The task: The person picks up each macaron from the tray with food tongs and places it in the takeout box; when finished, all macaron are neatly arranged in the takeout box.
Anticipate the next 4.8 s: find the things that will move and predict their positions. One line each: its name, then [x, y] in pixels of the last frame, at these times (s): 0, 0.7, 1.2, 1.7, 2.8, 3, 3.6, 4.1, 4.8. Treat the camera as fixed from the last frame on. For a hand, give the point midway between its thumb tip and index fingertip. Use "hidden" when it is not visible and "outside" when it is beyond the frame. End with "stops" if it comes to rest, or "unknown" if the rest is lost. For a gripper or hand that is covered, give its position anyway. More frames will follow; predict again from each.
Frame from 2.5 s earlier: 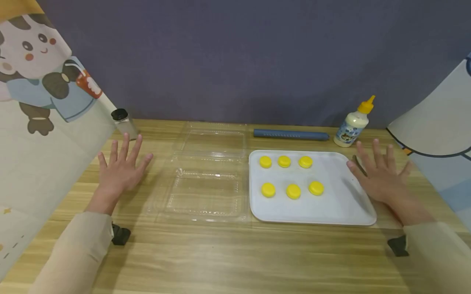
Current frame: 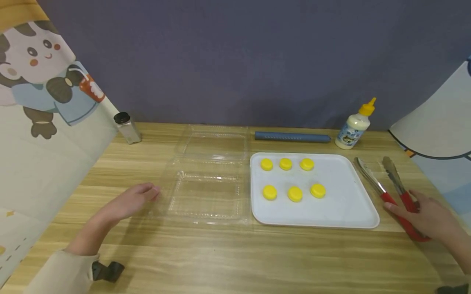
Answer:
red-handled metal tongs: [397, 198] [396, 198] [400, 187] hidden [374, 187] [369, 191] [363, 194] [363, 194] [361, 184]
yellow macaron: [318, 190] [318, 190] [318, 190] [318, 190] [318, 190] [318, 190] [318, 190] [319, 189] [316, 177]

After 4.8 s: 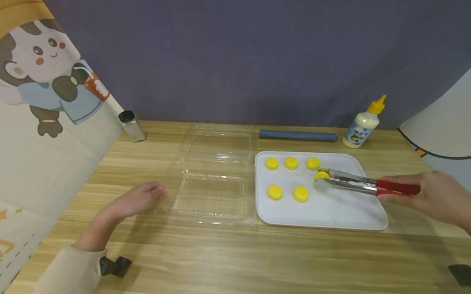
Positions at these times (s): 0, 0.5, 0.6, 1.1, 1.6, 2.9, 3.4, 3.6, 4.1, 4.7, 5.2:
red-handled metal tongs: [369, 185] [351, 171] [343, 169] [292, 170] [248, 185] [215, 178] [215, 177] [216, 177] [236, 172] [303, 170] [341, 182]
yellow macaron: [322, 177] [304, 163] [295, 161] [249, 165] [212, 185] [190, 179] stops
right hand: [388, 191] [368, 177] [360, 176] [308, 177] [261, 192] [227, 185] [228, 185] [228, 185] [248, 175] [317, 176] [358, 189]

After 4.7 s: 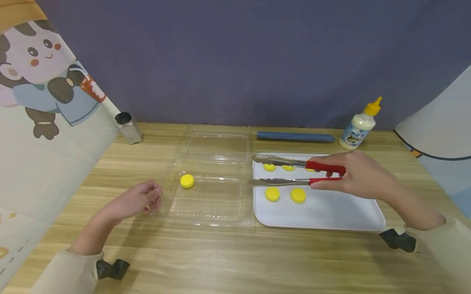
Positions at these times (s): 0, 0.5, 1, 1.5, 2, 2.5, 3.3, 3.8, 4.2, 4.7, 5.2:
red-handled metal tongs: [300, 172] [337, 184] [341, 197] [340, 198] [338, 193] [330, 177] [287, 167] [252, 170] [243, 171] [236, 174] [235, 174]
yellow macaron: [299, 195] [299, 195] [299, 195] [297, 194] [295, 188] [285, 175] [248, 169] [220, 172] [214, 175] [206, 180] [202, 181]
right hand: [314, 178] [354, 190] [358, 203] [357, 205] [355, 200] [344, 187] [300, 172] [264, 173] [253, 175] [245, 177] [245, 177]

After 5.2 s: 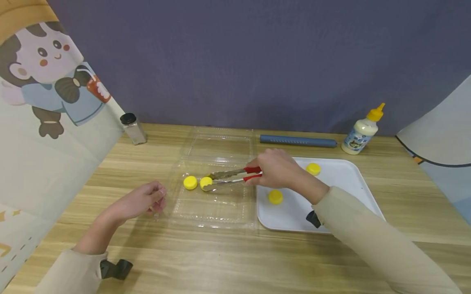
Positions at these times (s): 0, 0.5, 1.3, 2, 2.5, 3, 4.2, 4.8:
red-handled metal tongs: [238, 176] [245, 175] [301, 177] [319, 196] [315, 198] [315, 196] [285, 166] [255, 171]
yellow macaron: [275, 197] [275, 197] [275, 197] [275, 197] [275, 196] [276, 193] [244, 167] [222, 175]
right hand: [248, 180] [257, 178] [313, 182] [332, 201] [329, 205] [330, 202] [299, 170] [267, 176]

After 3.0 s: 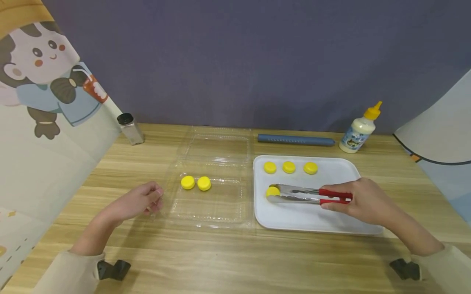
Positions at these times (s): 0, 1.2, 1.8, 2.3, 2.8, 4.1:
red-handled metal tongs: [313, 195] [282, 165] [252, 171] [250, 173] [248, 175] [306, 157]
yellow macaron: [273, 193] [241, 166] [219, 175] [222, 181] stops
right hand: [328, 201] [295, 169] [264, 175] [263, 178] [261, 179] [320, 163]

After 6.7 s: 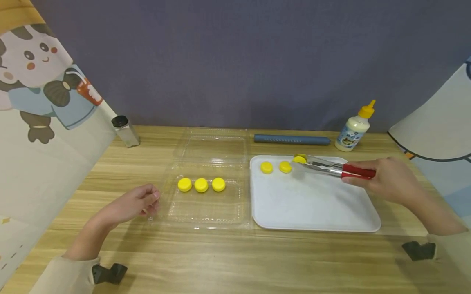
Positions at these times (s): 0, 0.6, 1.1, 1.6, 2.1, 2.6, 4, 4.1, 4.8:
red-handled metal tongs: [337, 168] [300, 168] [251, 177] [218, 186] [207, 197] [220, 187] [319, 167] stops
yellow macaron: [300, 160] [261, 165] [216, 178] [188, 194] [179, 206] stops
right hand: [351, 175] [314, 174] [264, 181] [229, 191] [218, 201] [232, 188] [332, 172] stops

